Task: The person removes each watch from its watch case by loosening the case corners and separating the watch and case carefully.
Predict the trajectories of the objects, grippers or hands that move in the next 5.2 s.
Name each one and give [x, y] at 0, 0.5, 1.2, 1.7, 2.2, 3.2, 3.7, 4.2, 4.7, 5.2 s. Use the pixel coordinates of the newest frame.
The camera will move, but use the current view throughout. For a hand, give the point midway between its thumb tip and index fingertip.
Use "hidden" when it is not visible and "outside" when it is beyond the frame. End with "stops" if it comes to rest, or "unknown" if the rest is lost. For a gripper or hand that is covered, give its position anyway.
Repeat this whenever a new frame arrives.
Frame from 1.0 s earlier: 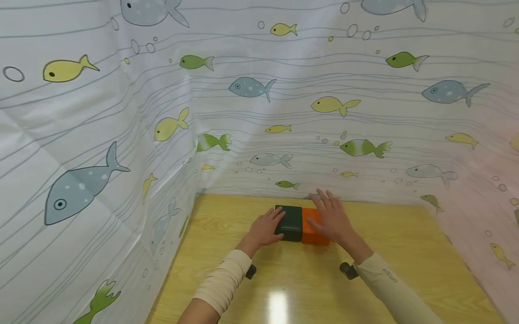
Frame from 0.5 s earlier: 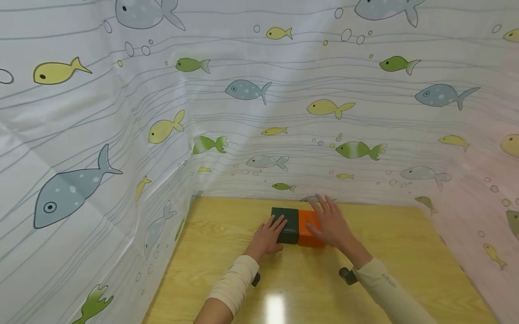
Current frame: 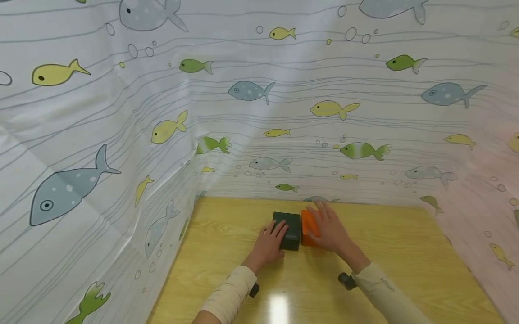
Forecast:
dark green watch case: [288, 230] [288, 244] [287, 257] [289, 263] stops
left hand: [282, 240] [284, 251] [278, 260] [274, 262] [275, 265] [275, 267] stops
right hand: [304, 221] [289, 240] [288, 261] [291, 267] [290, 269] [289, 269] [289, 264] [291, 256] [290, 251] [289, 242]

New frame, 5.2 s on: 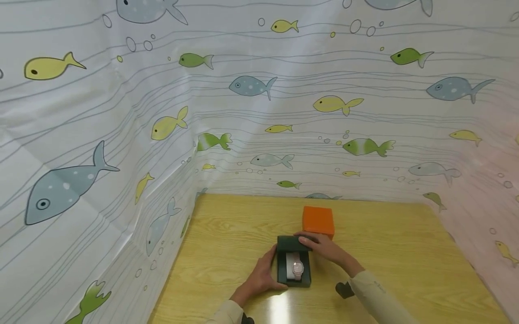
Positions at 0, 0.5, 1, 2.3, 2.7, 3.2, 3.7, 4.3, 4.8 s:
dark green watch case: [293, 261] [291, 257] [291, 255] [291, 250] [290, 250] [290, 249] [294, 245] stops
white watch cushion: [290, 266] [290, 266] [290, 266] [291, 261] [290, 260] [292, 258] [296, 253] [289, 258] [288, 259]
left hand: [277, 266] [277, 267] [277, 267] [278, 265] [277, 265] [277, 266] [276, 253] [287, 255] [283, 255]
right hand: [293, 239] [300, 231] [302, 229] [288, 263] [288, 262] [289, 260] [292, 255] [286, 262] [286, 259]

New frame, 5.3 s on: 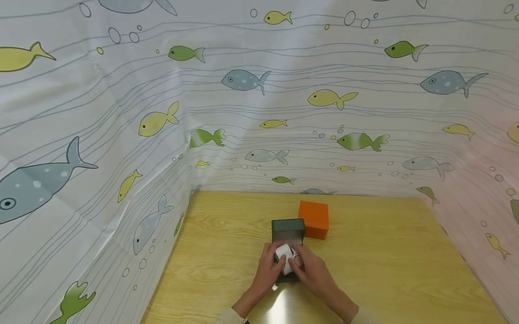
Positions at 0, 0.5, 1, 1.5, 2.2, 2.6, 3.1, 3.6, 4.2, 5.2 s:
dark green watch case: [288, 239] [288, 239] [288, 239] [288, 239] [290, 246] [290, 246] [285, 246] [278, 238] [270, 226] [269, 217]
pink wristwatch: [296, 258] [317, 249] [319, 258] [315, 263] [313, 263] [311, 262] [305, 259] [297, 252] [290, 238] [288, 230]
white watch cushion: [285, 257] [287, 255] [291, 258] [290, 261] [291, 262] [291, 264] [285, 262] [277, 254] [271, 239] [269, 229]
left hand: [282, 251] [286, 253] [289, 260] [288, 262] [289, 263] [291, 266] [285, 264] [275, 258] [268, 244] [266, 233]
right hand: [287, 254] [308, 246] [313, 257] [309, 262] [307, 266] [306, 268] [302, 267] [294, 260] [288, 246] [284, 239]

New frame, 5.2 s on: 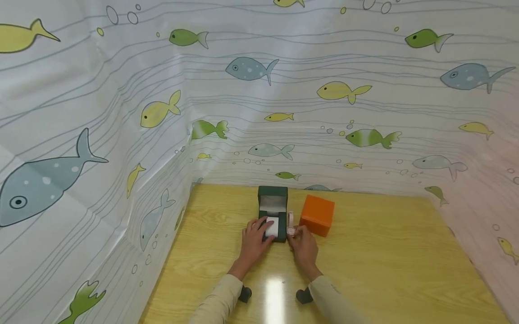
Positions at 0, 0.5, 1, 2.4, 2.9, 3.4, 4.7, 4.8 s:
orange watch case: [317, 215] [317, 215] [316, 214] [319, 237] [318, 252] [313, 256] stops
left hand: [269, 231] [269, 231] [270, 233] [289, 245] [298, 254] [298, 258] stops
right hand: [287, 237] [298, 230] [311, 217] [313, 243] [308, 253] [301, 260] [304, 258] [304, 256]

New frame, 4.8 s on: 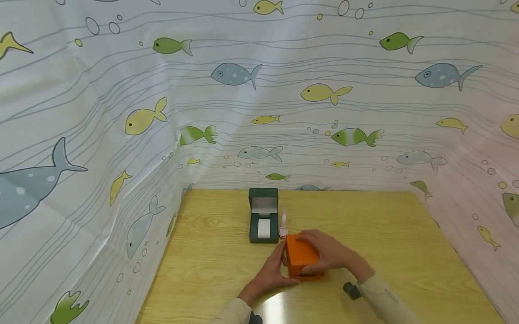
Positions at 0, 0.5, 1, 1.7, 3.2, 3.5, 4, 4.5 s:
orange watch case: [304, 257] [305, 257] [305, 256] [302, 253] [303, 248] [302, 245] stops
cream and gold wristwatch: hidden [306, 262] [306, 262] [306, 262] [306, 262] [302, 253] stops
white watch cushion: hidden [301, 264] [301, 264] [301, 264] [301, 264] [298, 254] stops
right hand: [295, 255] [295, 249] [294, 244] [293, 233] [312, 247] [296, 251] stops

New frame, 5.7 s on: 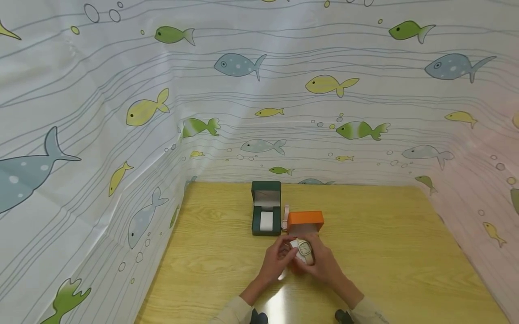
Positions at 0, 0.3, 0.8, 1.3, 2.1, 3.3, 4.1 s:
orange watch case: [305, 230] [305, 230] [305, 230] [305, 230] [305, 230] [305, 230] [309, 241]
cream and gold wristwatch: [305, 249] [306, 249] [310, 251] [317, 249] [329, 247] [327, 255] [326, 257]
white watch cushion: [298, 249] [297, 251] [300, 253] [300, 251] [300, 248] [308, 251] [308, 255]
left hand: [292, 246] [292, 246] [295, 247] [292, 242] [300, 255] [306, 254] [306, 257]
right hand: [293, 248] [295, 247] [300, 247] [309, 246] [325, 242] [325, 250] [324, 254]

